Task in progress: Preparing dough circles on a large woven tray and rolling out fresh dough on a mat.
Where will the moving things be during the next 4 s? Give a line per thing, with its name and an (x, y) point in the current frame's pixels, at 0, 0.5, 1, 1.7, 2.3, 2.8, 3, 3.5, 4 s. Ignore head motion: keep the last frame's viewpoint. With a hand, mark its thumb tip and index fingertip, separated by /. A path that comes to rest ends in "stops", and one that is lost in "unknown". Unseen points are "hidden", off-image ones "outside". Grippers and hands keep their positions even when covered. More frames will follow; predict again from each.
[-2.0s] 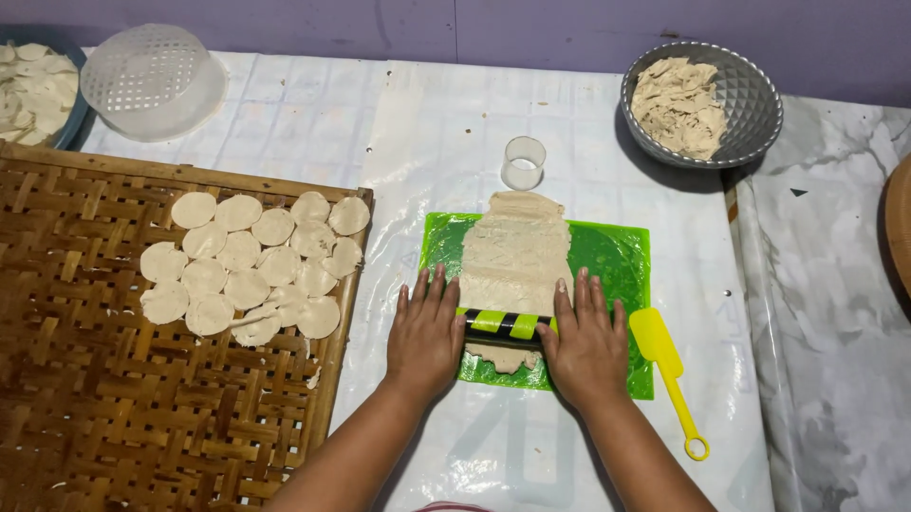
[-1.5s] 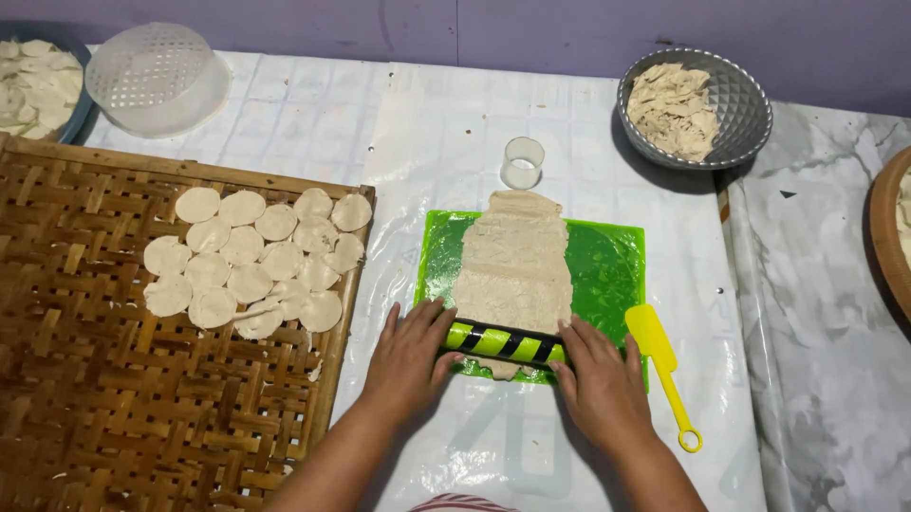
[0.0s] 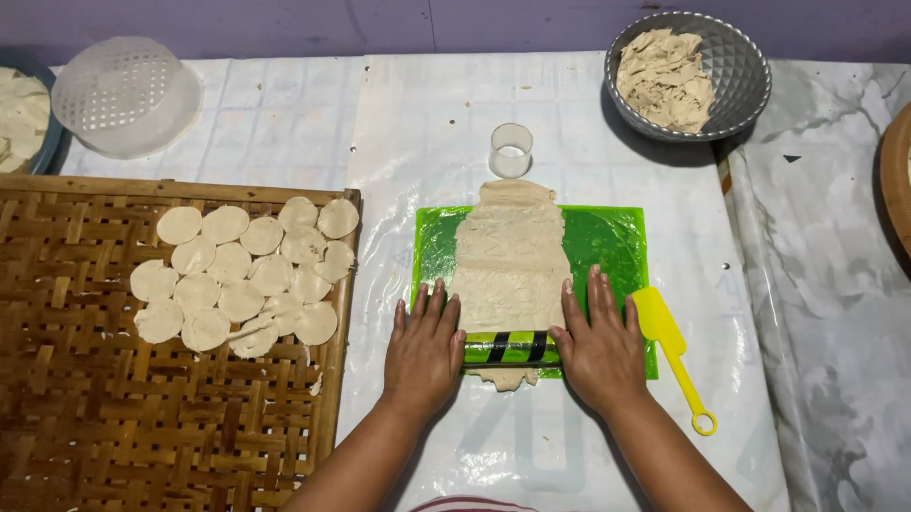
green and black striped rolling pin: (507, 348) (511, 385) (515, 352) (515, 360) (517, 398) (498, 279) (477, 246) stops
yellow plastic spatula: (675, 358) (675, 358) (675, 358) (675, 358) (675, 358) (670, 349) (674, 353) (520, 380) (656, 416)
left hand: (459, 331)/(452, 298) (459, 407)/(452, 368) (452, 370)/(455, 332) (476, 336)/(465, 295) (452, 413)/(469, 374) (446, 332)/(437, 295) (444, 295)/(428, 260) (442, 302)/(422, 267) (453, 401)/(446, 386)
right hand: (553, 328)/(567, 284) (560, 411)/(575, 361) (573, 384)/(571, 339) (552, 346)/(566, 306) (576, 419)/(580, 377) (666, 377)/(671, 336) (663, 364)/(668, 344) (511, 391)/(505, 377) (643, 420)/(643, 406)

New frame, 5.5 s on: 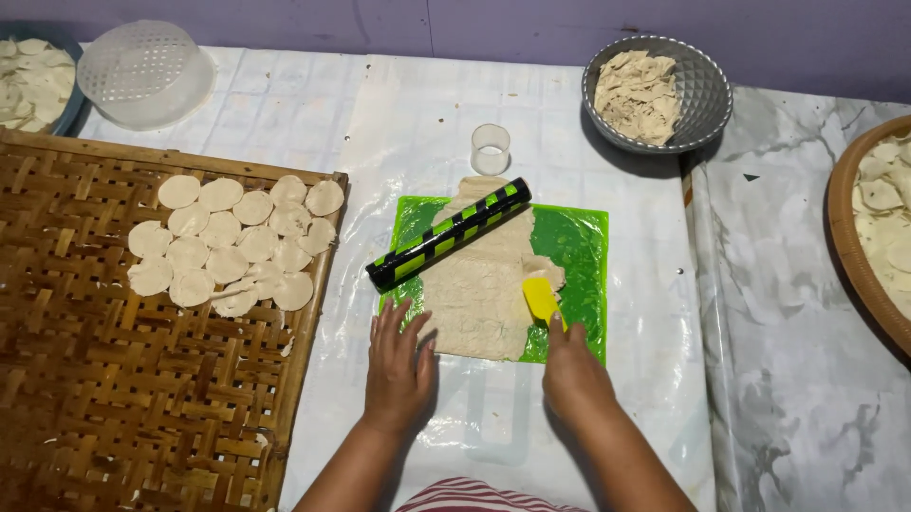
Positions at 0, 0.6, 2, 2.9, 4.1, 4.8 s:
green and black striped rolling pin: (448, 233) (461, 231) (525, 294) (523, 236) (527, 228) (521, 281)
yellow plastic spatula: (557, 324) (550, 316) (775, 370) stops
left hand: (427, 344)/(425, 313) (433, 268)/(411, 235) (500, 293)/(493, 253) (485, 171)/(470, 142) (498, 247)/(490, 205) (496, 238)/(479, 201)
right hand: (568, 359)/(565, 313) (551, 344)/(552, 303) (559, 307)/(580, 272) (568, 195)/(573, 200) (558, 252)/(572, 222) (563, 247)/(569, 221)

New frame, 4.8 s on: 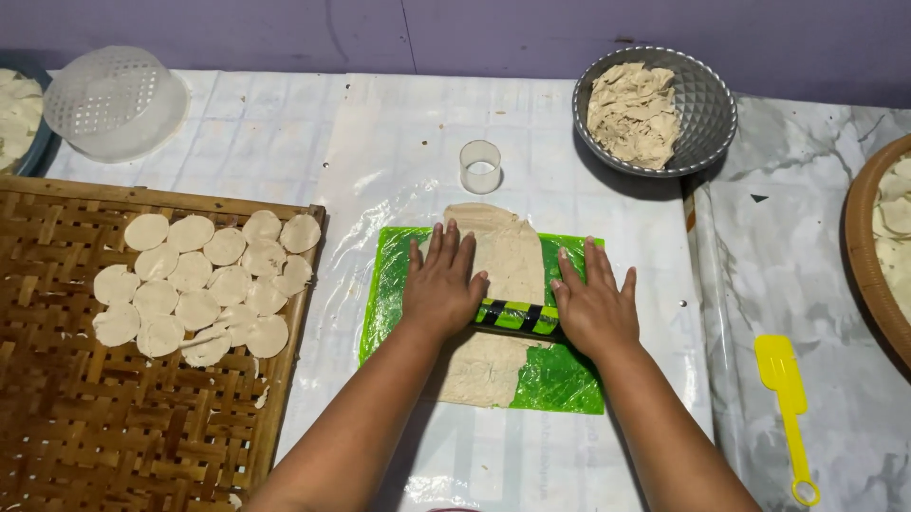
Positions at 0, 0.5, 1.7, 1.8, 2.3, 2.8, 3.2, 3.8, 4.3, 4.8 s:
green and black striped rolling pin: (512, 317) (510, 363) (543, 390) (542, 389) (523, 380) (545, 386) (544, 382) (537, 400) (543, 440) (533, 418)
yellow plastic spatula: (787, 414) (787, 414) (646, 296) (584, 269) (507, 230) (557, 233) (614, 224) (573, 234) (590, 360) (748, 353)
long dough strip: hidden hidden hidden hidden (478, 213) (478, 213) (478, 213) (502, 214) (553, 302) (549, 331)
left hand: (483, 273)/(465, 232) (472, 358)/(465, 314) (499, 360)/(485, 332) (498, 361)/(486, 331) (495, 354)/(482, 325) (496, 353)/(486, 327) (493, 350)/(484, 325) (497, 403)/(479, 351) (494, 443)/(482, 392) (487, 430)/(469, 381)
right hand: (556, 281)/(563, 250) (550, 376)/(566, 330) (645, 310)/(643, 292) (583, 278)/(579, 266) (502, 237)/(498, 234) (557, 236)/(551, 235) (581, 211)/(595, 216) (556, 229)/(566, 250) (619, 387)/(603, 356) (743, 379)/(747, 348)

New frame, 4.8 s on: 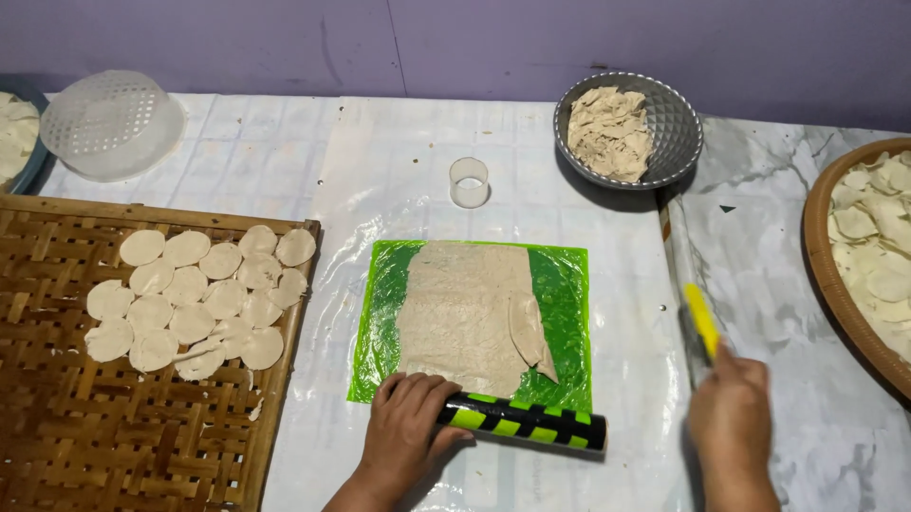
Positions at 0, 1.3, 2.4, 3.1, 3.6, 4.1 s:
green and black striped rolling pin: (518, 421) (524, 346) (518, 365) (510, 421) (532, 373) (523, 319)
yellow plastic spatula: (716, 353) (785, 410) stops
left hand: (474, 435)/(455, 388) (487, 313)/(484, 280) (477, 334)/(469, 302) (451, 427)/(456, 387) (474, 367)/(468, 329) (474, 268)/(465, 233)
right hand: (713, 378)/(716, 349) (565, 314)/(577, 290) (555, 343)/(566, 311) (553, 446)/(560, 396) (549, 390)/(573, 345) (553, 275)/(566, 248)

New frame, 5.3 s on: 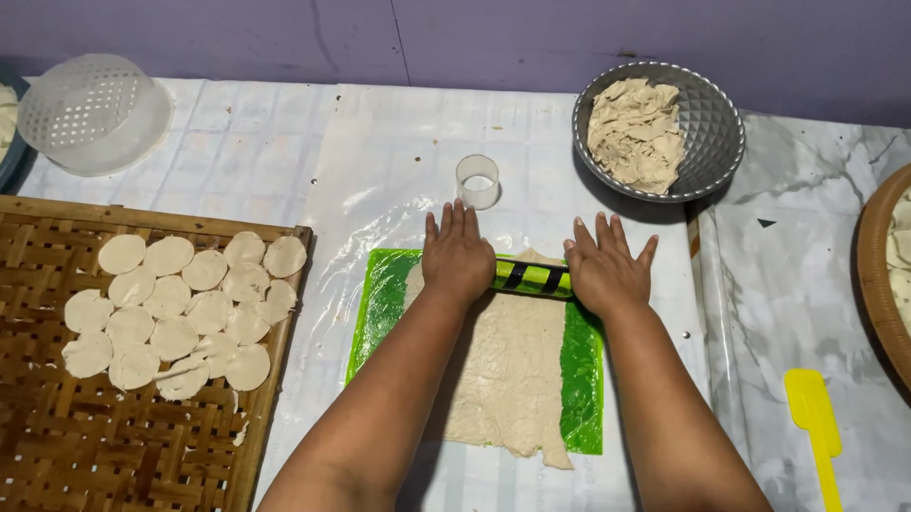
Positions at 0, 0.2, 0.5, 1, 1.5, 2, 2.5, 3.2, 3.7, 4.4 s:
green and black striped rolling pin: (532, 279) (535, 275) (540, 280) (538, 249) (543, 278) (517, 328) (508, 272) (511, 253) (529, 267) (517, 372)
left hand: (482, 237)/(467, 206) (489, 232)/(467, 204) (484, 286)/(468, 248) (503, 263)/(477, 228) (492, 304)/(471, 258) (465, 313)/(447, 273) (465, 217)/(440, 186) (499, 269)/(474, 217) (498, 298)/(484, 253) (488, 315)/(462, 272)
right hand: (571, 242)/(581, 220) (569, 238)/(581, 214) (567, 302)/(583, 267) (562, 269)/(580, 226) (579, 305)/(576, 263) (535, 326)/(565, 284) (535, 220)/(559, 190) (531, 262)/(565, 219) (571, 301)/(575, 263) (555, 322)/(567, 289)

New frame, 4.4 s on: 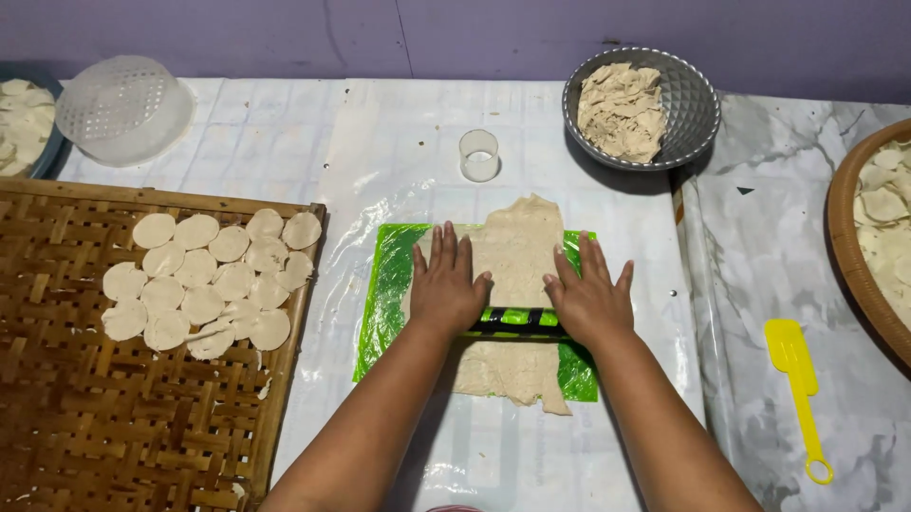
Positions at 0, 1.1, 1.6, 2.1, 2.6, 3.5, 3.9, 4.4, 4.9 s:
green and black striped rolling pin: (515, 321) (520, 413) (541, 423) (441, 252) (439, 256) (439, 256) (435, 260) (436, 256) (430, 244)
yellow plastic spatula: (799, 395) (799, 395) (801, 392) (698, 392) (534, 400) (634, 439) (572, 444) (604, 360) (584, 257)
small dough scrap: hidden hidden hidden hidden (500, 414) (531, 406) (500, 426) (565, 317) (559, 324)
left hand: (487, 268)/(462, 232) (453, 430)/(465, 389) (456, 431)/(465, 398) (423, 310)/(398, 285) (411, 314)/(405, 286) (414, 315)/(407, 288) (410, 317)/(404, 290) (409, 316)/(403, 289) (403, 303)/(389, 277)
right hand: (549, 273)/(560, 245) (568, 448)/(573, 406) (792, 397)/(809, 374) (679, 389)/(683, 379) (507, 410)/(508, 402) (595, 432)/(615, 438) (534, 440)/(554, 446) (601, 366)/(595, 337) (578, 264)/(566, 253)

